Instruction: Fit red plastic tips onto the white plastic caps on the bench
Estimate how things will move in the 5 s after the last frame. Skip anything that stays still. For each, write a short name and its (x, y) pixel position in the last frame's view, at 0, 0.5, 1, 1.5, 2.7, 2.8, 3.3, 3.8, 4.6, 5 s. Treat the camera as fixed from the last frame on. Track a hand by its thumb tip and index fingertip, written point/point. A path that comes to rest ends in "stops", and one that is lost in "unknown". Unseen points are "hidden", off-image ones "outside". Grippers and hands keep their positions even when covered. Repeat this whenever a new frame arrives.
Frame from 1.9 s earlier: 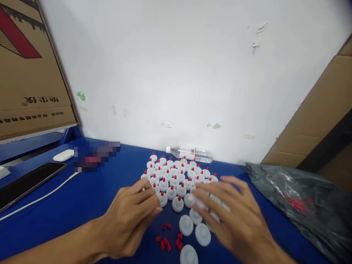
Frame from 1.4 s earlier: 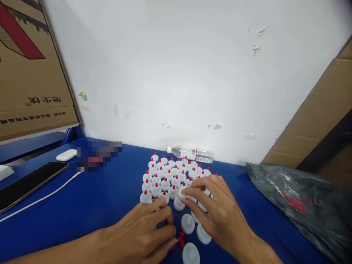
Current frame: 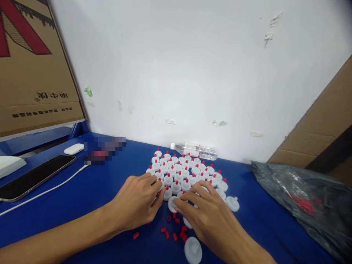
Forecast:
white plastic cap: (167, 194) (166, 198) (193, 184) (219, 171) (234, 194) stops
white plastic cap: (223, 186) (223, 186) (223, 186) hidden (223, 184) (223, 183) (206, 192) (177, 208) hidden hidden
white plastic cap: hidden hidden hidden hidden hidden hidden (220, 177) (220, 177) (223, 181) (223, 184)
left hand: (162, 188)/(154, 199) (164, 190)/(158, 198) (168, 211)/(167, 217) (167, 211)/(166, 217) (168, 205)/(162, 214) (167, 202)/(160, 213) (169, 209)/(170, 205) (164, 210)/(160, 224) (167, 203)/(159, 214) (165, 211)/(163, 215)
right hand: (182, 204)/(174, 203) (179, 204)/(173, 190) (171, 215)/(169, 206) (216, 171)/(214, 168) (224, 179)/(220, 183) (223, 177)/(219, 178) (195, 203)/(175, 194) (191, 213)/(170, 206) (223, 177)/(222, 177) (221, 171)/(218, 171)

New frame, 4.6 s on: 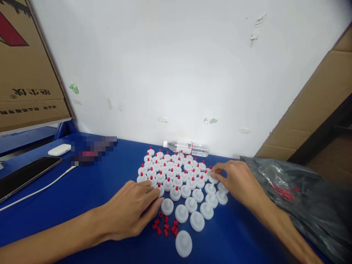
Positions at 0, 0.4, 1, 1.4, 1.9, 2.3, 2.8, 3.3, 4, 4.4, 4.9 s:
white plastic cap: (213, 177) (213, 179) (191, 182) (166, 205) (224, 158) hidden hidden hidden hidden hidden hidden
white plastic cap: hidden hidden hidden hidden hidden hidden (206, 173) (175, 194) hidden hidden hidden
left hand: (158, 201)/(151, 212) (156, 208)/(155, 212) (159, 200)/(164, 194) (160, 203)/(157, 213) (156, 199)/(150, 214) (157, 202)/(151, 210) (158, 205)/(152, 213) (159, 196)/(163, 189) (152, 182)/(138, 202) (155, 199)/(151, 210) (155, 196)/(153, 205)
right hand: (213, 172)/(212, 173) (211, 167)/(209, 167) (195, 182)/(188, 180) (174, 211)/(164, 211) (220, 159)/(218, 157) (213, 166)/(213, 174) (207, 171)/(204, 174) (181, 198)/(175, 194) (196, 194)/(187, 194) (208, 167)/(205, 170) (206, 172)/(203, 178)

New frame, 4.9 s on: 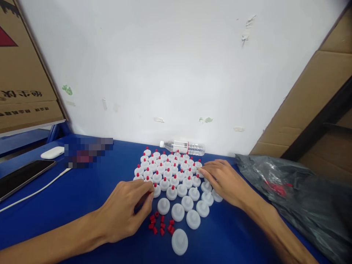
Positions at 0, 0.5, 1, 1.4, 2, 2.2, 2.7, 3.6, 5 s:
white plastic cap: hidden (200, 174) (198, 172) (170, 194) (161, 206) (203, 166) hidden hidden hidden
white plastic cap: hidden hidden hidden hidden hidden hidden (197, 178) (191, 183) (200, 166)
red plastic tip: hidden hidden (199, 168) (171, 197) hidden hidden hidden hidden hidden
left hand: (151, 196)/(149, 205) (152, 201)/(150, 207) (152, 207)/(149, 211) (158, 207)/(159, 200) (154, 202)/(152, 214) (151, 195)/(144, 209) (153, 201)/(155, 206) (151, 199)/(157, 202) (150, 194)/(145, 207)
right hand: (202, 171)/(199, 176) (202, 172)/(199, 171) (200, 171)/(197, 169) (178, 195)/(171, 191) (169, 204)/(165, 198) (201, 169)/(199, 164) (197, 174)/(197, 177) (189, 184)/(187, 181) (199, 170)/(196, 158)

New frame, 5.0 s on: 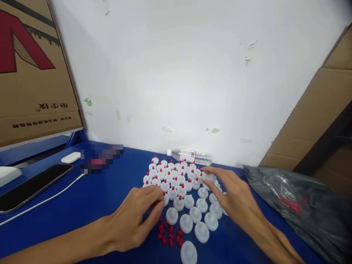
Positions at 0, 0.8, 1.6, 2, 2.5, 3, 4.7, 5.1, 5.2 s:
white plastic cap: hidden (195, 193) (175, 219) (169, 217) hidden hidden hidden hidden hidden
white plastic cap: hidden hidden hidden hidden (185, 200) (172, 205) (190, 189) (220, 168) (224, 168)
left hand: (161, 202)/(156, 215) (161, 211)/(165, 215) (167, 215)/(167, 212) (162, 210)/(164, 217) (160, 212)/(162, 216) (160, 205)/(164, 206) unknown
right hand: (207, 180)/(204, 169) (195, 191)/(191, 190) (178, 219)/(169, 216) (179, 217)/(170, 218) (186, 207)/(177, 197) (182, 217)/(169, 206) (192, 193)/(185, 190) (219, 169)/(217, 166) (221, 168)/(220, 168)

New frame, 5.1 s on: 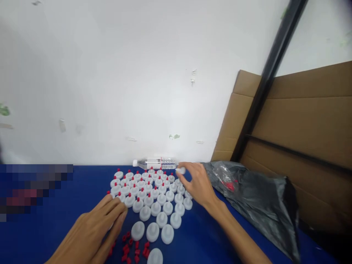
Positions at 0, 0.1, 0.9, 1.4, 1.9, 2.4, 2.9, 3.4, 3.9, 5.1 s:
white plastic cap: (171, 178) (171, 178) (171, 178) (171, 179) (143, 215) (132, 227) (182, 163) hidden hidden hidden
white plastic cap: hidden hidden hidden hidden hidden hidden hidden (169, 178) (172, 178) (135, 215)
red plastic tip: hidden hidden (172, 175) (159, 188) (135, 210) hidden hidden hidden hidden hidden
left hand: (126, 218)/(130, 221) (125, 214)/(128, 220) (127, 223)/(137, 221) (125, 221)/(132, 226) (129, 220)/(134, 211) (127, 230)/(128, 238) (124, 219)/(126, 227) (125, 220)/(136, 217) (124, 219)/(137, 217) (126, 222)/(129, 224)
right hand: (180, 172)/(178, 170) (181, 171)/(181, 171) (182, 172)/(181, 179) (174, 178)/(169, 178) (148, 216)/(138, 214) (136, 232)/(126, 239) (175, 162)/(173, 160) (173, 171)/(171, 179) (173, 171)/(172, 179) (134, 221)/(130, 212)

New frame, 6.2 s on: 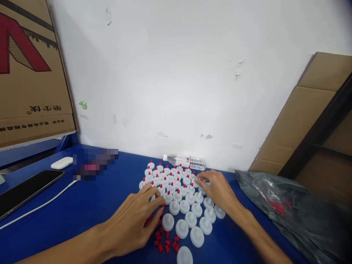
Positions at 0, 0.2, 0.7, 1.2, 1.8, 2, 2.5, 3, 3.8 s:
white plastic cap: (196, 183) (195, 183) (188, 177) (166, 202) (205, 172) hidden hidden hidden hidden
white plastic cap: hidden hidden hidden hidden hidden hidden (192, 187) (178, 196) hidden
left hand: (158, 209)/(167, 209) (158, 206)/(165, 208) (158, 201)/(164, 204) (159, 205)/(162, 210) (158, 197)/(153, 211) (161, 201)/(163, 209) (161, 207)/(167, 206) (159, 205)/(165, 209) (160, 207)/(160, 217)
right hand: (197, 180)/(196, 180) (196, 179)/(195, 177) (194, 178)/(192, 176) (169, 211)/(164, 201) (202, 173)/(201, 172) (197, 177)/(197, 177) (191, 184)/(190, 184) (185, 192)/(180, 192) (172, 211)/(164, 213)

